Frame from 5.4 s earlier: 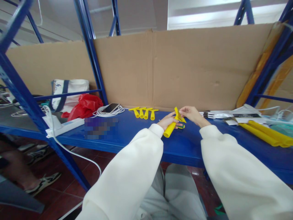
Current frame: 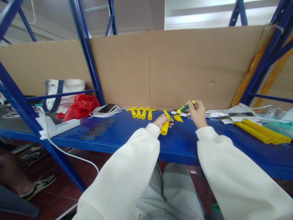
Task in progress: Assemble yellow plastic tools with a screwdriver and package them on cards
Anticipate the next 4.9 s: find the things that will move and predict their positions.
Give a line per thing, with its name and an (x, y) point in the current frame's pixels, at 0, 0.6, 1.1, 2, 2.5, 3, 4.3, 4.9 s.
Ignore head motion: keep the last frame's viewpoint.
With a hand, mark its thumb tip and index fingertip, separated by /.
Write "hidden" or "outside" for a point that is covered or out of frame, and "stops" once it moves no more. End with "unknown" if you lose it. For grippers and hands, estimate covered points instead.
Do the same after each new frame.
right hand: (188, 101)/(189, 103) (192, 100)/(192, 101) (192, 100)/(192, 101) (194, 99)/(194, 101) (194, 99)/(195, 101) (195, 99)/(195, 101) (190, 99)/(195, 107) (190, 97)/(189, 106)

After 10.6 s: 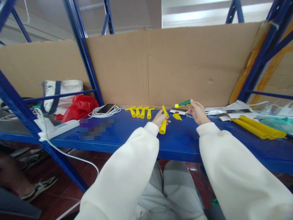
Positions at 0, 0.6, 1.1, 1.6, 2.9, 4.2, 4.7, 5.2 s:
green and yellow screwdriver: (182, 104) (183, 105) (184, 105) (184, 105) (188, 115) (184, 120) stops
black and white packaging card: (178, 112) (178, 112) (178, 112) (178, 112) (178, 112) (175, 111) (174, 108) (169, 105)
right hand: (188, 97)/(191, 103) (188, 97)/(193, 104) (190, 95)/(193, 103) (190, 97)/(193, 103) (195, 110)/(194, 114) (179, 114)/(178, 111) (181, 111)/(177, 108) (177, 108)/(178, 105)

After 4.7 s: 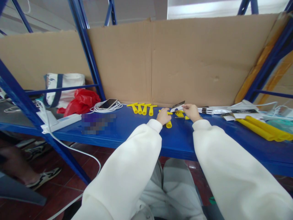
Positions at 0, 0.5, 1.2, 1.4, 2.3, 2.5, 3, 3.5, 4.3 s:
yellow plastic scraper handle: (169, 122) (169, 122) (166, 119) (167, 118) (157, 107) (161, 109) (173, 114) (183, 120) (185, 124)
black and white packaging card: (178, 106) (172, 102) (175, 103) (176, 102) (172, 106) (171, 106) (170, 107) (174, 103) (173, 111)
right hand: (184, 108)/(180, 106) (180, 105)/(181, 102) (178, 105)/(181, 105) (179, 104)/(182, 105) (174, 107)/(179, 109) (174, 107)/(180, 109) (174, 107)/(180, 109) (177, 103)/(183, 106) (176, 111)/(176, 107)

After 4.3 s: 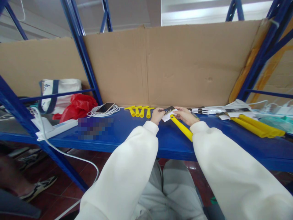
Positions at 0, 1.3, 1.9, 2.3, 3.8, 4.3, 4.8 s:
yellow plastic scraper handle: (180, 125) (179, 124) (175, 124) (179, 117) hidden (240, 130) (240, 130)
black and white packaging card: (169, 112) (172, 108) (166, 108) (175, 99) hidden (209, 118) (209, 118)
left hand: (165, 112)/(165, 109) (172, 114)/(173, 108) (166, 112)/(166, 107) (164, 112)/(160, 103) (166, 114)/(164, 108) (166, 114)/(164, 109) (166, 117)/(168, 115)
right hand: (172, 113)/(172, 108) (175, 107)/(176, 105) (167, 117)/(165, 112) (174, 112)/(170, 104) unknown

